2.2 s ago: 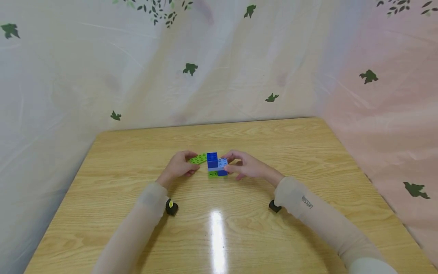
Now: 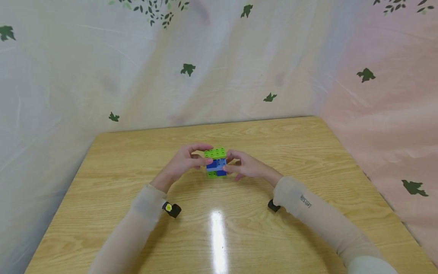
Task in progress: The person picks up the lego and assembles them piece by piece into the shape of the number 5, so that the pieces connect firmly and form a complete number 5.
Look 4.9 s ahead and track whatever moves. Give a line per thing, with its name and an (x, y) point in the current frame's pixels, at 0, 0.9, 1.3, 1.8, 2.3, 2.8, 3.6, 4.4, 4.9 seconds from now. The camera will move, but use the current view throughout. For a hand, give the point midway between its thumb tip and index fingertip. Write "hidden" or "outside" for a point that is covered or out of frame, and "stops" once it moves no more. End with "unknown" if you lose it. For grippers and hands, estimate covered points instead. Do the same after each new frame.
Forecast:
right hand: (224, 165) (223, 164) (223, 164) (223, 164) (224, 164) (223, 164) (223, 154) (222, 155) (224, 147)

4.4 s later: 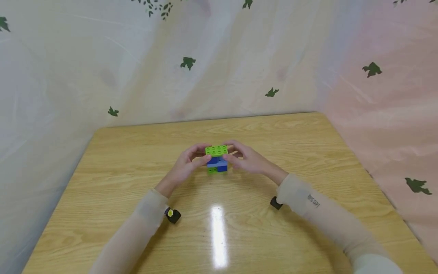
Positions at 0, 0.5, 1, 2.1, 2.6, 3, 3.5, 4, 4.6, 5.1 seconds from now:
right hand: (222, 151) (224, 143) (225, 144) (225, 147) (226, 148) (225, 149) (225, 151) (225, 151) (225, 150) (232, 143)

